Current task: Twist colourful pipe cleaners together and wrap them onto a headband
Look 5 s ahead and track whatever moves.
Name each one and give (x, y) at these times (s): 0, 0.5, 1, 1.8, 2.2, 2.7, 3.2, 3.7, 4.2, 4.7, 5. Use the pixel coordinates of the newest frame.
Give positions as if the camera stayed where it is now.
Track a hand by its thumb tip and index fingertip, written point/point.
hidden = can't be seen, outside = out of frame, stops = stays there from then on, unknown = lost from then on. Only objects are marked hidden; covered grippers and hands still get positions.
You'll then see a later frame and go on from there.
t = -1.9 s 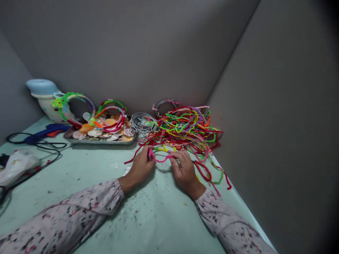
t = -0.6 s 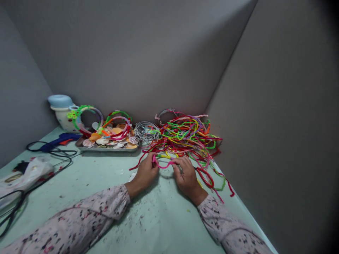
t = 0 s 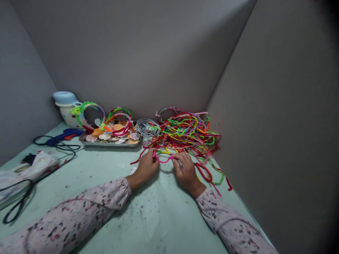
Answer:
headband with pink pipe cleaner: (164, 159) (165, 157) (170, 156) (171, 156) (172, 155) (170, 158) (169, 160) (168, 161) (169, 162) (173, 156) (174, 154)
left hand: (156, 160)/(159, 151) (159, 161)/(156, 148) (169, 158)/(167, 156) (169, 161)/(172, 158) (170, 161)/(172, 155) (171, 159)/(169, 162) (170, 160)/(167, 165) (169, 162)/(165, 170) (168, 164)/(166, 169) (171, 162)/(170, 150) (174, 169)/(178, 165)
right hand: (174, 160)/(171, 158) (175, 159)/(172, 157) (175, 159)/(173, 158) (177, 159)/(173, 157) (178, 158)/(174, 156) (174, 162)/(171, 159) (173, 163)/(169, 160) (173, 164)/(169, 162) (172, 165)/(168, 163) (183, 155)/(180, 153) (186, 153)/(183, 151)

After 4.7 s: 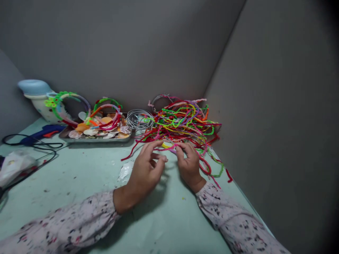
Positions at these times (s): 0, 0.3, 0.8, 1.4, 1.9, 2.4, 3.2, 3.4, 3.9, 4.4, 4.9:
left hand: (164, 157)/(163, 143) (169, 164)/(173, 160) (168, 148)/(170, 149) (168, 149)/(172, 151) (168, 150)/(169, 152) (166, 149)/(167, 154) (165, 150)/(165, 152) (167, 150)/(166, 151) (165, 149)/(163, 152) (162, 150)/(162, 153) (162, 151)/(162, 153)
right hand: (178, 148)/(175, 146) (182, 146)/(179, 143) (173, 152)/(170, 150) (173, 152)/(170, 151) (172, 153)/(169, 152) (171, 153)/(168, 152) (169, 154)/(167, 153) (170, 153)/(167, 152) (169, 154)/(166, 155) stops

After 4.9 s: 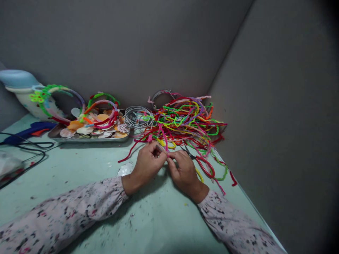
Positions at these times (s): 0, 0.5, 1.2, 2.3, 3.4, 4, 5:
headband with pink pipe cleaner: (165, 148) (164, 148) (166, 150) (167, 149) (173, 144) (166, 146) (166, 152)
left hand: (163, 153)/(163, 156) (164, 152)/(163, 155) (162, 154)/(167, 151) (168, 153)/(172, 150) (172, 153)/(170, 147) (173, 152)/(169, 151) (170, 152)/(169, 154)
right hand: (169, 159)/(166, 158) (169, 158)/(166, 157) (170, 159)/(167, 157) (174, 157)/(170, 156) (180, 152)/(177, 149) (174, 156)/(171, 153) (173, 157)/(170, 155)

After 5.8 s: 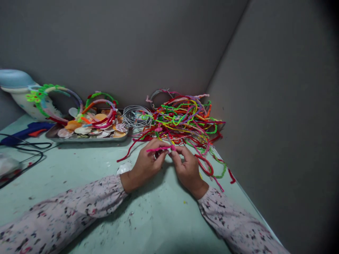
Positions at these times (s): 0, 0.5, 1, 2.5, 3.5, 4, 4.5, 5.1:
left hand: (167, 150)/(171, 149) (171, 149)/(172, 153) (172, 152)/(172, 154) (166, 148)/(166, 152) (165, 151)/(164, 147) (165, 151)/(167, 151) stops
right hand: (174, 153)/(171, 152) (174, 155)/(170, 152) (173, 155)/(170, 154) (170, 155)/(169, 156) (169, 157)/(166, 156) (169, 158)/(166, 157) stops

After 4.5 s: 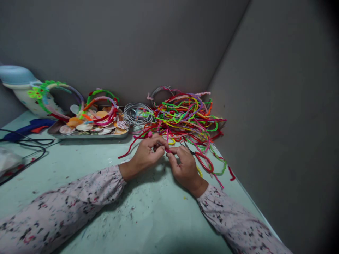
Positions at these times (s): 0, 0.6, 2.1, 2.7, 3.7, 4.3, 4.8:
left hand: (163, 148)/(168, 149) (164, 146)/(169, 146) (165, 146)/(164, 149) (165, 146)/(162, 152) (166, 147)/(162, 153) (167, 146)/(165, 151) (167, 145)/(172, 147)

